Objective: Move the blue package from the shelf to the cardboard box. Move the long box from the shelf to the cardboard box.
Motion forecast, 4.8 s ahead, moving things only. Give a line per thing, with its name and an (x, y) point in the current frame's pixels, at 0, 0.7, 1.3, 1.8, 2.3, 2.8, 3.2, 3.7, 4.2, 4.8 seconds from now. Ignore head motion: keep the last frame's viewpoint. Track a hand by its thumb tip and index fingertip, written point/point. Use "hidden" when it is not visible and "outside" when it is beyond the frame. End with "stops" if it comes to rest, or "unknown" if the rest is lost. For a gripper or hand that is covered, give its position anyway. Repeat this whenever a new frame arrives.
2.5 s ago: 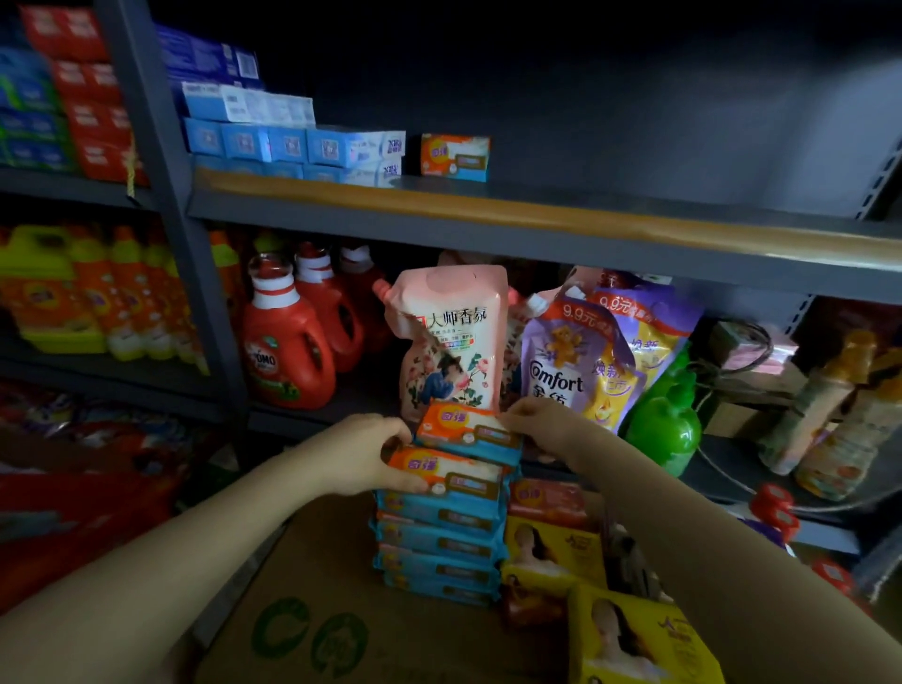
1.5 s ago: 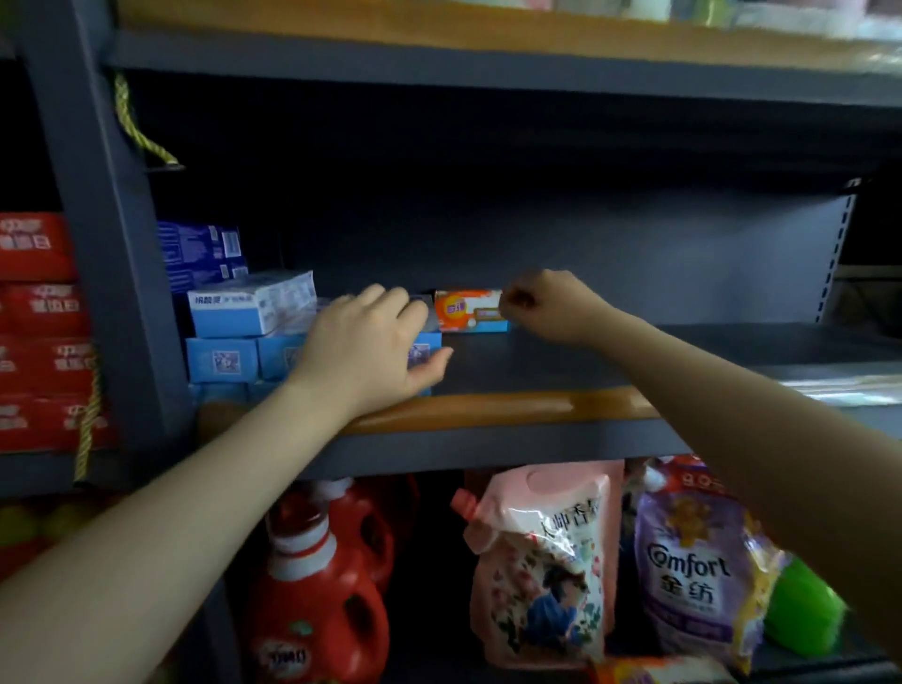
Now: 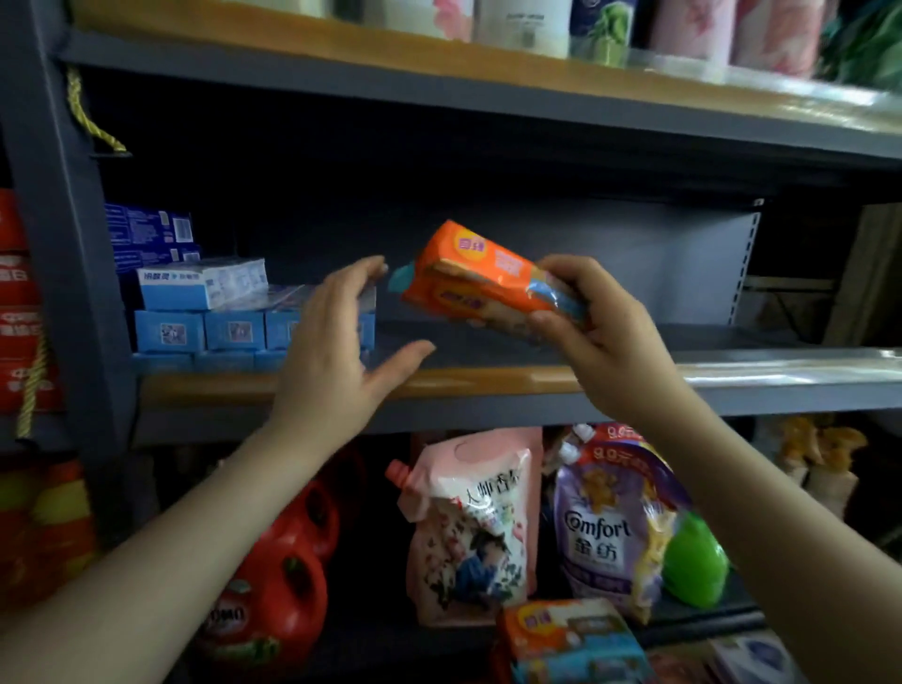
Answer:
orange and blue soap pack: (488, 286) (582, 454) (615, 570) (594, 524) (589, 671) (594, 679) stops
long blue and white toothpaste box: (359, 319) (359, 319) (359, 319) (359, 319) (359, 319) (359, 319) (359, 319) (363, 314) (463, 293) (490, 493)
left hand: (430, 334)/(388, 261) (559, 496)/(509, 423) (554, 532)/(566, 523) (549, 507)/(586, 575) outside/(552, 656) (496, 584)/(470, 541) (304, 469)/(286, 369) (314, 456)/(303, 360) (370, 411)/(349, 371) (529, 554)/(474, 455)
right hand: (528, 312)/(526, 273) (644, 496)/(633, 431) (725, 570)/(685, 516) (650, 500)/(626, 513) outside/(597, 616) (583, 560)/(565, 535) (400, 343)/(389, 308) (341, 309)/(372, 291) (528, 307)/(500, 307) (512, 541)/(509, 469)

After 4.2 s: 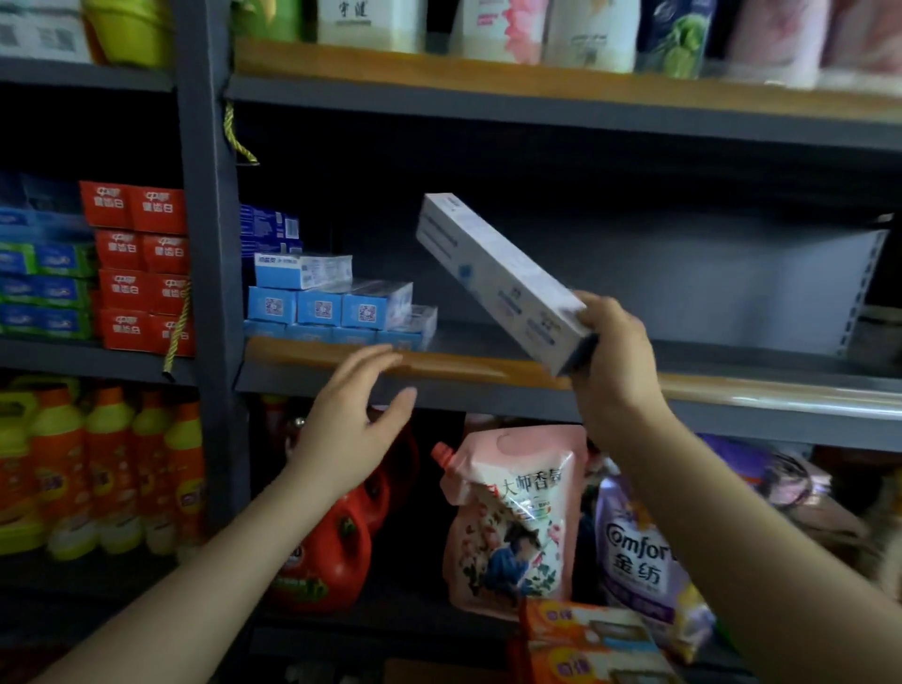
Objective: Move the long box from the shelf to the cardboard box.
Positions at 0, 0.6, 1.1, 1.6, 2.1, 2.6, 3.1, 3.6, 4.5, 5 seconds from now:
long blue and white toothpaste box: (505, 283) (503, 459) (494, 502) (493, 514) (441, 658) outside outside stops
long blue and white toothpaste box: (409, 329) (409, 329) (409, 329) (409, 329) (409, 329) (409, 329) (409, 329) (389, 333) (488, 256) (506, 409)
left hand: (416, 384)/(404, 349) (536, 520)/(501, 430) (508, 554)/(493, 482) (465, 514)/(441, 454) (436, 601)/(433, 586) outside (442, 599)/(426, 559) (358, 393)/(347, 317) (363, 389)/(351, 322) (485, 372)/(498, 392)
right hand: (568, 301)/(540, 299) (535, 523)/(540, 456) (574, 546)/(585, 489) (515, 525)/(496, 525) (454, 597)/(457, 635) (512, 583)/(519, 598) (486, 482)/(482, 497) (384, 325)/(391, 322) (510, 266)/(499, 288) (533, 437)/(511, 445)

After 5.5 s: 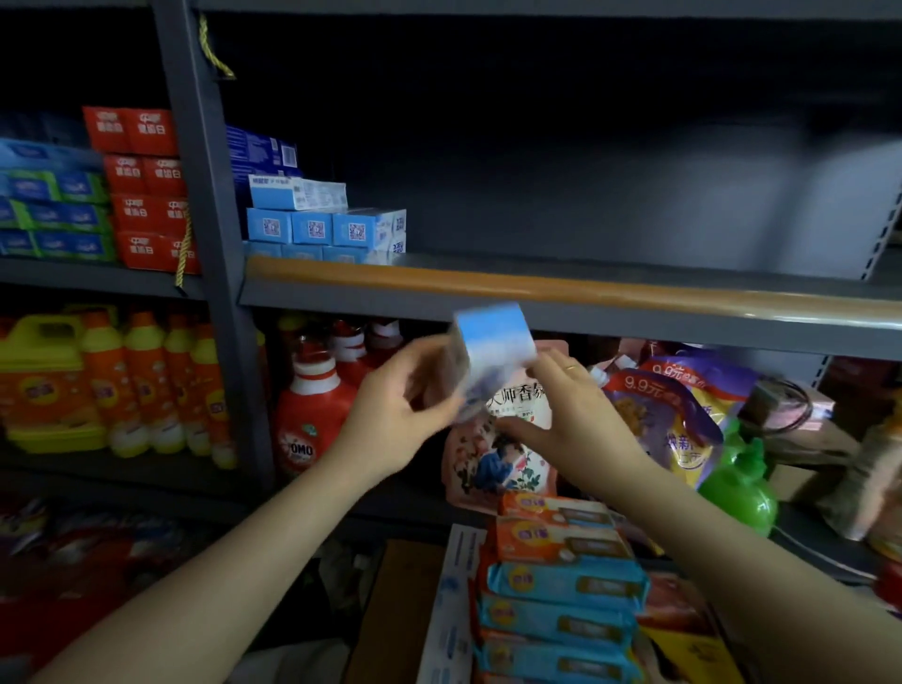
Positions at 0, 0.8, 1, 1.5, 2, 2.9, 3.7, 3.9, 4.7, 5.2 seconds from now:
orange and blue soap pack: (564, 558) (564, 558) (564, 558) (564, 558) (537, 526) (679, 610) (649, 589) stops
orange and blue soap pack: (558, 623) (558, 623) (558, 623) (558, 623) (551, 564) (573, 588) (544, 581) stops
long blue and white toothpaste box: (486, 360) (388, 529) (421, 603) (445, 605) (446, 553) stops
long blue and white toothpaste box: (368, 228) (368, 228) (368, 228) (368, 228) (368, 228) (368, 228) (368, 228) (368, 228) (380, 193) (457, 345)
left hand: (470, 391)/(464, 342) (392, 481)/(402, 464) (424, 543)/(429, 553) (460, 543)/(449, 555) (496, 520)/(491, 487) (559, 608)/(559, 537) (380, 331)/(366, 268) (343, 309)/(331, 252) (349, 291)/(341, 249) (441, 298)/(471, 312)
right hand: (492, 411)/(497, 346) (483, 439)/(475, 415) (479, 458)/(469, 450) (548, 484)/(543, 478) (534, 535)/(522, 513) (631, 587)/(653, 571) (465, 303)/(455, 294) (404, 240)/(398, 219) (391, 199)/(412, 184) (484, 420)/(488, 361)

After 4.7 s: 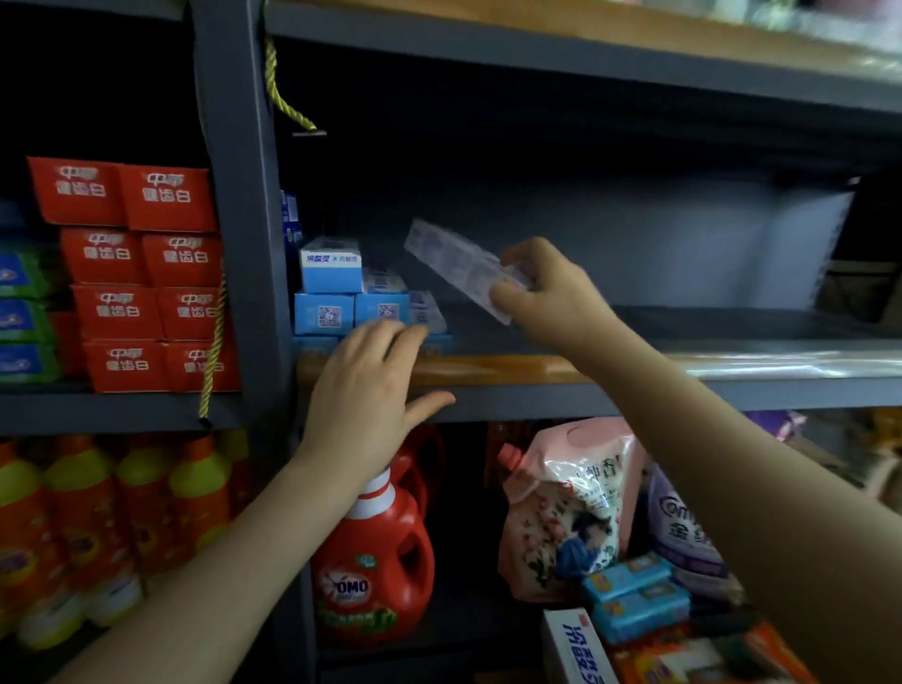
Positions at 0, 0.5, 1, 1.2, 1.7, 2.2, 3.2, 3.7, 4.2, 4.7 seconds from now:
long blue and white toothpaste box: (465, 268) (630, 461) (655, 503) (657, 561) (588, 588) outside stops
long blue and white toothpaste box: (430, 324) (430, 324) (430, 324) (430, 324) (430, 324) (430, 324) (419, 318) (470, 327) (550, 230) (636, 491)
left hand: (444, 393)/(417, 337) (628, 414)/(619, 413) (674, 560)/(655, 486) (697, 612)/(687, 534) (546, 553)/(555, 549) (594, 648)/(589, 653) (368, 452)/(364, 348) (380, 439)/(371, 349) (383, 440)/(370, 347) (561, 437)/(558, 428)
right hand: (491, 278)/(501, 256) (711, 562)/(649, 469) (684, 569)/(679, 483) (680, 571)/(670, 505) (614, 598)/(627, 599) (619, 575)/(612, 579) (408, 329)/(414, 337) (468, 337)/(505, 337) (571, 270)/(596, 263) (654, 544)/(655, 491)

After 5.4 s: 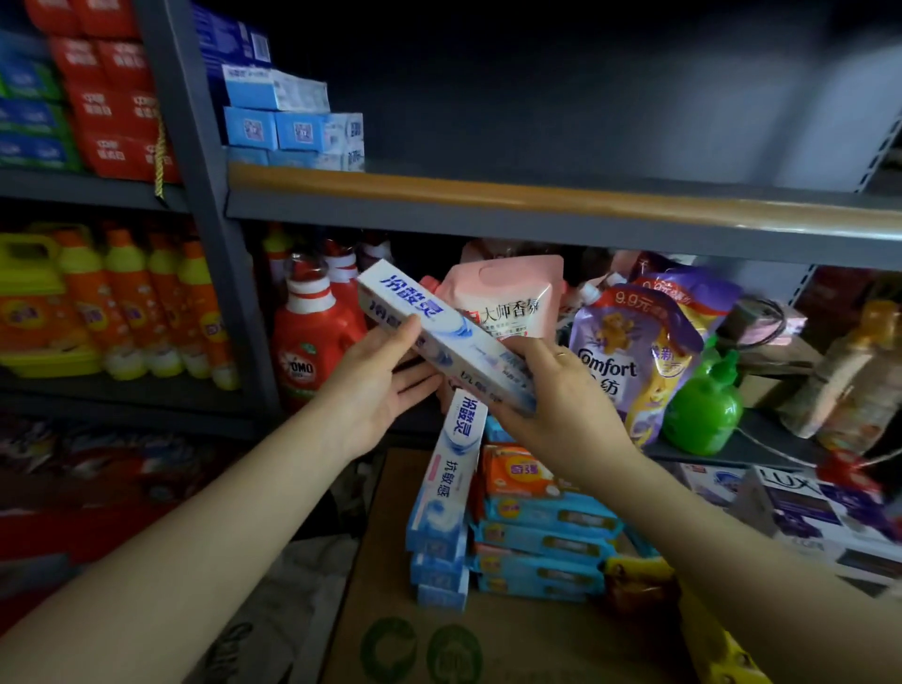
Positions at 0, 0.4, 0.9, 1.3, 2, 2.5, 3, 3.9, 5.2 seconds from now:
long blue and white toothpaste box: (448, 338) (483, 347) (440, 376) (348, 430) (337, 536) stops
long blue and white toothpaste box: (318, 131) (318, 131) (318, 131) (318, 131) (318, 131) (318, 131) (317, 120) (389, 225) (393, 386)
left hand: (419, 318)/(430, 313) (492, 400)/(485, 334) (407, 329)/(431, 321) (372, 388)/(371, 369) (386, 437)/(391, 425) (290, 243)/(271, 156) (282, 256)/(272, 177) (370, 203)/(374, 201) (356, 345)/(401, 351)
right hand: (490, 398)/(501, 336) (507, 386)/(513, 324) (439, 381)/(464, 396) (425, 394)/(410, 405) (416, 351)/(405, 358) (343, 142)/(332, 117) (303, 115)/(331, 109) (432, 283)/(406, 250) (422, 363)/(392, 364)

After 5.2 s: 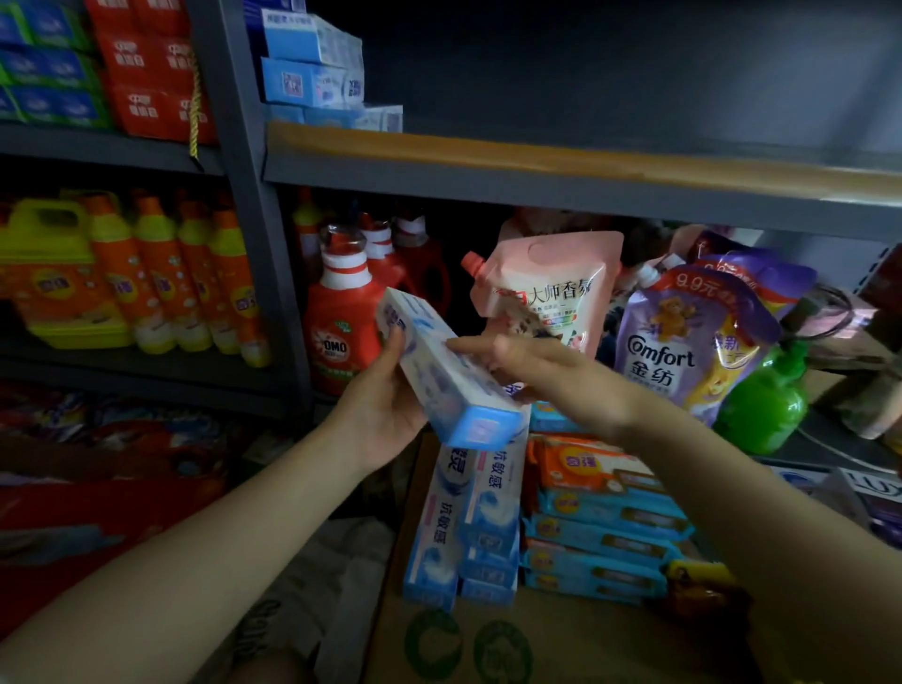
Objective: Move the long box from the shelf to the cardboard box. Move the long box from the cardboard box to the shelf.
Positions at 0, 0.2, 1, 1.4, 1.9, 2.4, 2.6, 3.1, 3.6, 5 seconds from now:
long blue and white toothpaste box: (447, 368) (418, 403) (424, 396) stops
long blue and white toothpaste box: (311, 39) (311, 39) (311, 39) (311, 39) (325, 49) (366, 43) (407, 100) (482, 300) (488, 358) outside
left hand: (403, 323)/(447, 331) (409, 345)/(438, 361) (439, 371)/(430, 348) (293, 191)/(273, 77) (284, 183)/(255, 95) (310, 168)/(274, 98) (339, 95)/(353, 92) (451, 254)/(506, 270) (529, 415)/(516, 350) unknown
right hand: (484, 344)/(446, 344) (473, 352)/(461, 360) (469, 330)/(460, 338) (369, 107)/(355, 102) (280, 27)/(296, 4) (354, 36)/(383, 30) (404, 152)/(429, 94) (527, 335)/(502, 324) (511, 440)/(514, 404) unknown

